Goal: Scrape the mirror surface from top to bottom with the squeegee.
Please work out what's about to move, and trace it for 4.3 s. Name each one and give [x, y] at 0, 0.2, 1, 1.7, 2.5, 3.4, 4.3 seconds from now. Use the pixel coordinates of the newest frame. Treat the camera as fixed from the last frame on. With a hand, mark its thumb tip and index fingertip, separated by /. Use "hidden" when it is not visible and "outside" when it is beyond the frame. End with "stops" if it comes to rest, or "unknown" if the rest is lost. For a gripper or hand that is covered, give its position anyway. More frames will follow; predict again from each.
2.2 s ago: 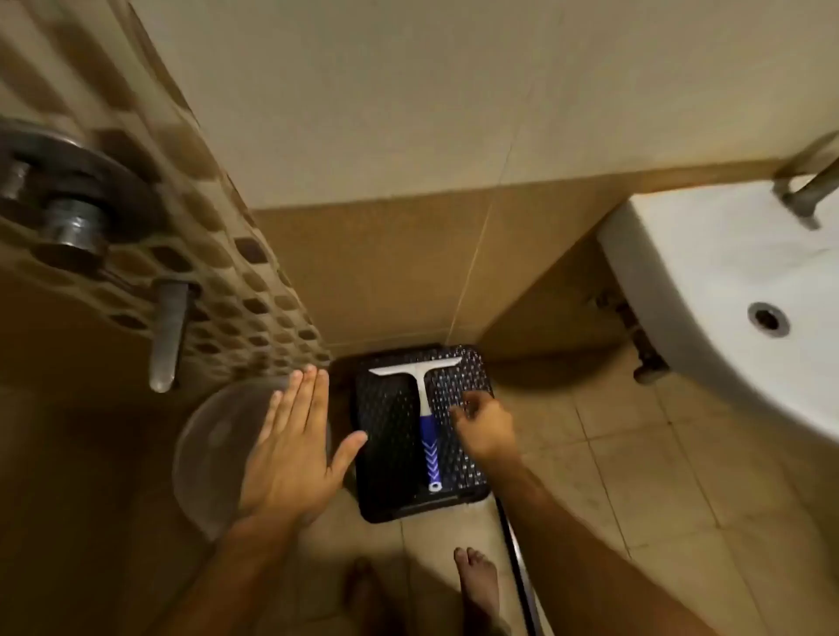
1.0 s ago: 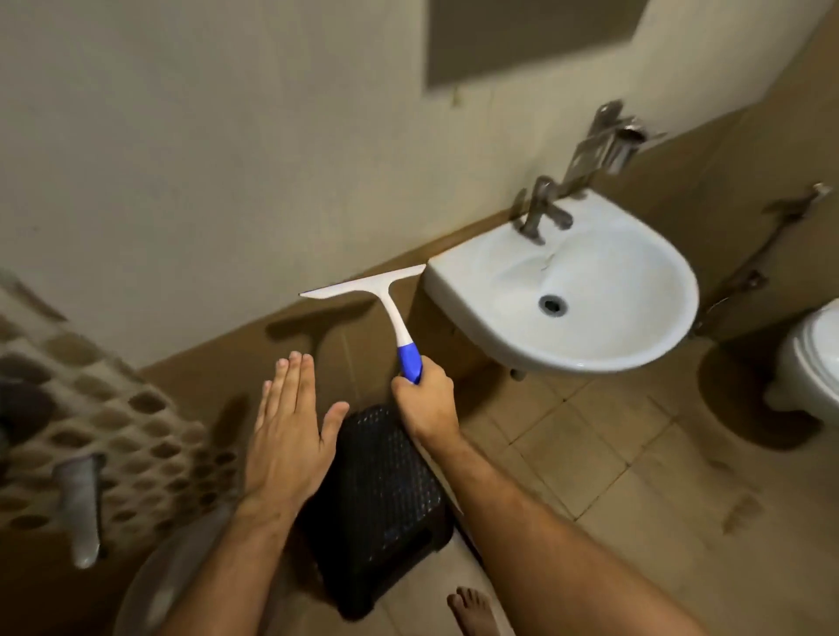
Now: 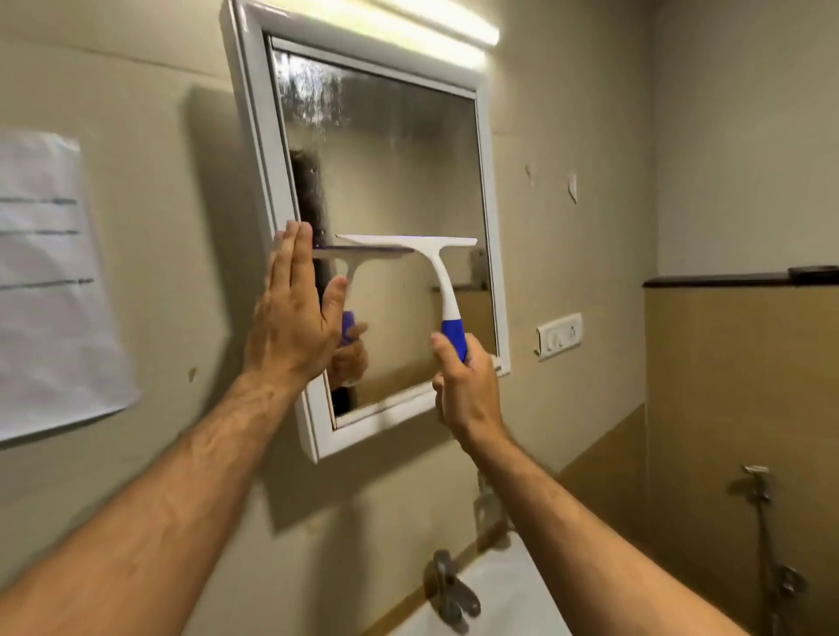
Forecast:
white squeegee with blue handle: [448, 302] [446, 246] [385, 136] [389, 165] [385, 150] [382, 147] [369, 189]
left hand: [335, 273]/[301, 222] [325, 199]/[284, 137] [287, 160]/[242, 113] [289, 165]/[244, 118] [284, 170]/[242, 124] [280, 178]/[243, 128] [281, 179]/[244, 132]
right hand: [433, 336]/[437, 357] [449, 264]/[429, 286] [389, 146]/[377, 171] [391, 178]/[380, 203] [394, 163]/[384, 189] [388, 152]/[380, 183] [364, 211]/[360, 241]

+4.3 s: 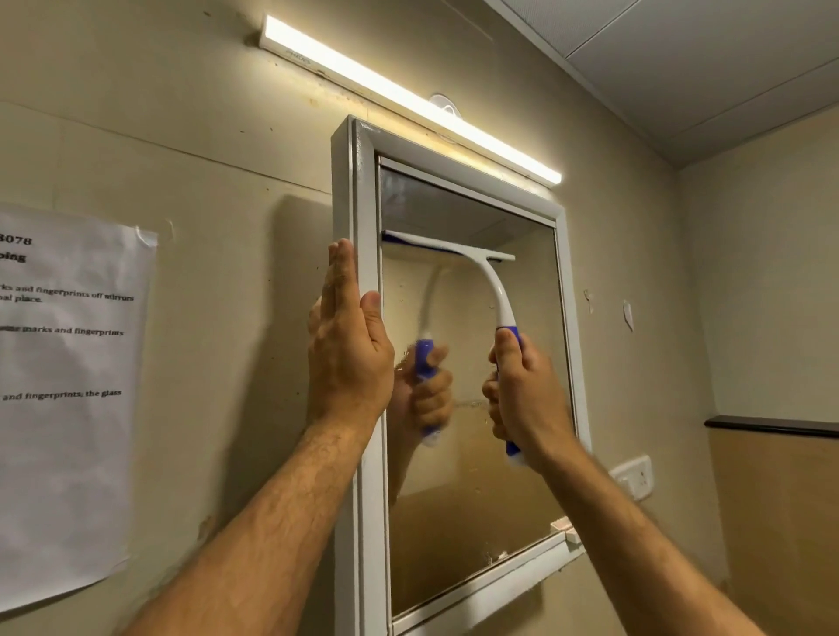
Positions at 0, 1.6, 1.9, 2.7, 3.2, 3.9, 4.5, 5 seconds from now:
white squeegee with blue handle: [505, 312] [507, 326] [490, 256] [490, 248] [494, 247] [502, 302] [511, 370] [509, 363]
left hand: [374, 289]/[344, 238] [372, 293]/[343, 241] [375, 296]/[344, 243] [376, 294]/[343, 239] [374, 298]/[343, 241] [372, 296]/[345, 247] [367, 305]/[336, 261] [363, 307]/[336, 264]
right hand: [476, 334]/[477, 373] [504, 335]/[489, 372] [487, 269]/[473, 298] [487, 263]/[472, 290] [495, 262]/[484, 290] [492, 312]/[481, 348] [497, 384]/[486, 420] [500, 387]/[487, 408]

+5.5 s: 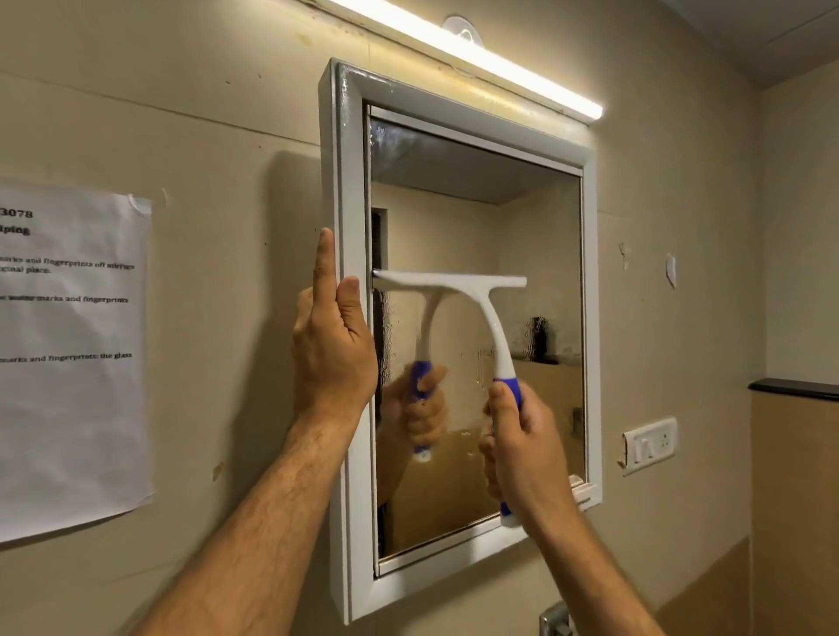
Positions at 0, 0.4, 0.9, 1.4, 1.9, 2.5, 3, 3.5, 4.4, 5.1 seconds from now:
white squeegee with blue handle: [502, 357] [503, 317] [504, 310] [500, 247] [495, 250] [498, 273] [493, 258] [494, 295] [500, 346] [494, 386]
right hand: [491, 384]/[477, 402] [493, 340]/[480, 360] [496, 331]/[482, 356] [492, 265]/[477, 293] [487, 266]/[472, 296] [487, 291]/[475, 313] [483, 275]/[469, 299] [487, 313]/[470, 338] [492, 366]/[480, 394] [484, 406]/[472, 435]

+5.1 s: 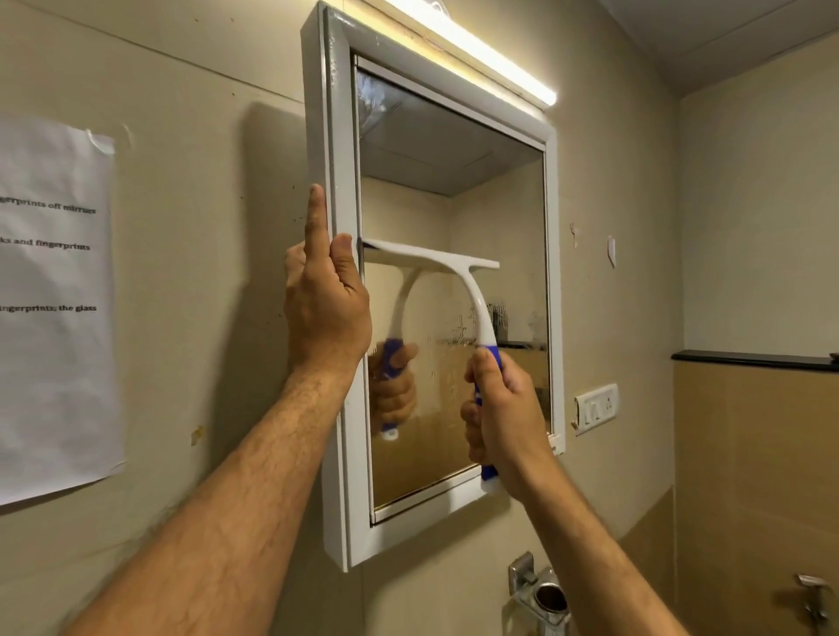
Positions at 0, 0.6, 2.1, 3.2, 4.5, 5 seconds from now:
white squeegee with blue handle: [485, 329] [489, 364] [492, 379] [495, 398] [494, 415] [490, 245]
left hand: [337, 233]/[307, 187] [332, 281]/[307, 240] [319, 322]/[320, 323] [317, 329]/[323, 339] [319, 330]/[322, 326] [318, 328]/[316, 319]
right hand: [476, 348]/[465, 376] [482, 387]/[470, 416] [499, 399]/[477, 446] [502, 423]/[484, 465] [501, 438]/[480, 483] [492, 259]/[470, 297]

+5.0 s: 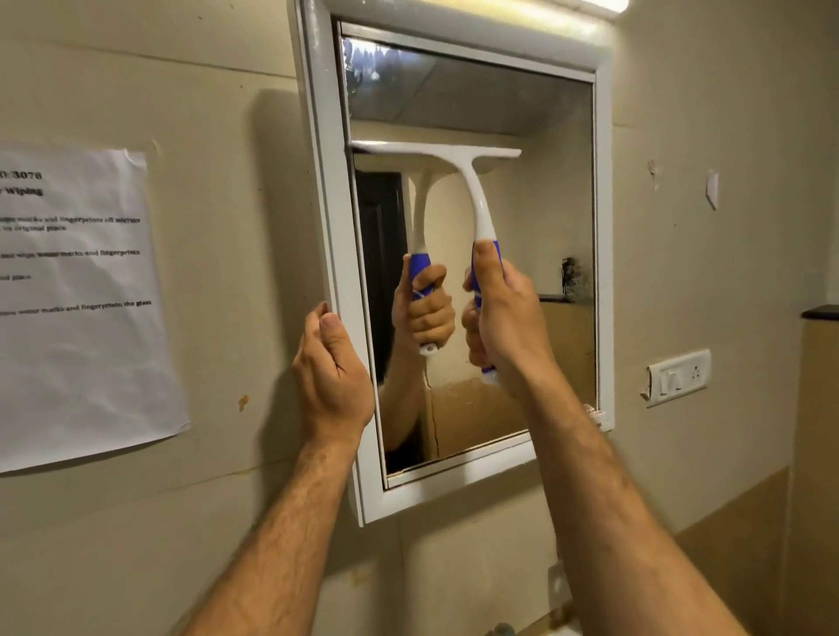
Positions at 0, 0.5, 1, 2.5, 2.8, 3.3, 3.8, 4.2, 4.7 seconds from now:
white squeegee with blue handle: [482, 222] [468, 123] [484, 281] [497, 427] [498, 486] [491, 490] [503, 514] [495, 450] [496, 466]
left hand: [320, 315]/[328, 303] [322, 316]/[324, 300] [323, 318]/[325, 301] [327, 359]/[346, 376] [325, 363]/[347, 378] [323, 384]/[347, 394] [324, 395]/[344, 414] stops
right hand: [486, 238]/[463, 280] [470, 144]/[445, 188] [481, 300]/[460, 335] [494, 449]/[480, 485] [490, 503]/[481, 547] [485, 512]/[475, 553] [499, 532]/[487, 574] [493, 471]/[478, 513] [495, 486]/[481, 529]

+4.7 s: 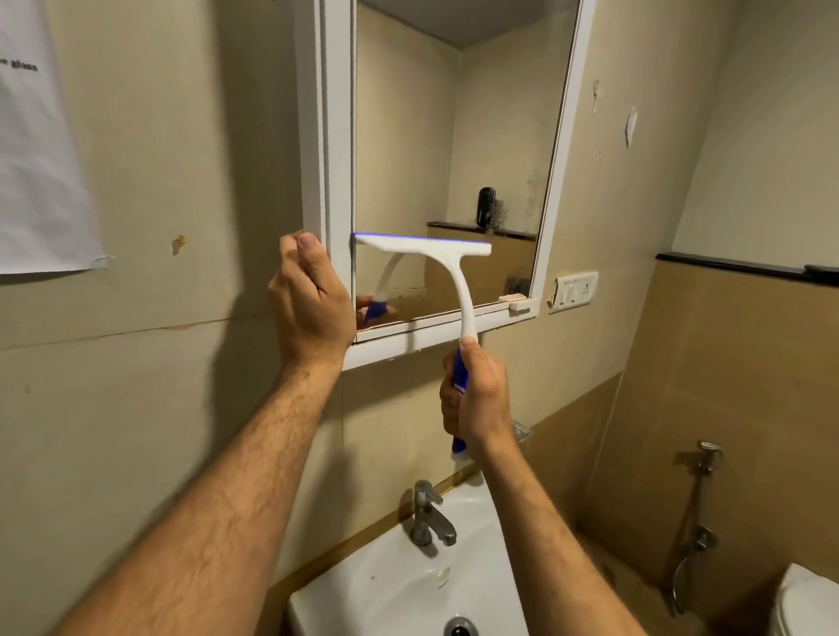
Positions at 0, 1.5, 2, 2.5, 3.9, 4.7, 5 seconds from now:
white squeegee with blue handle: [467, 319] [469, 335] [477, 316] [472, 345] [479, 379] [469, 353] [473, 345]
left hand: [298, 238]/[319, 261] [300, 240]/[333, 257] [297, 239]/[320, 249] [307, 249]/[312, 251] [300, 254]/[313, 274] [306, 152]/[296, 156] [300, 155]/[290, 157]
right hand: [464, 337]/[449, 372] [467, 357]/[457, 386] [469, 338]/[463, 368] [465, 368]/[462, 400] [476, 397]/[479, 433] [463, 371]/[463, 406] [468, 363]/[462, 397]

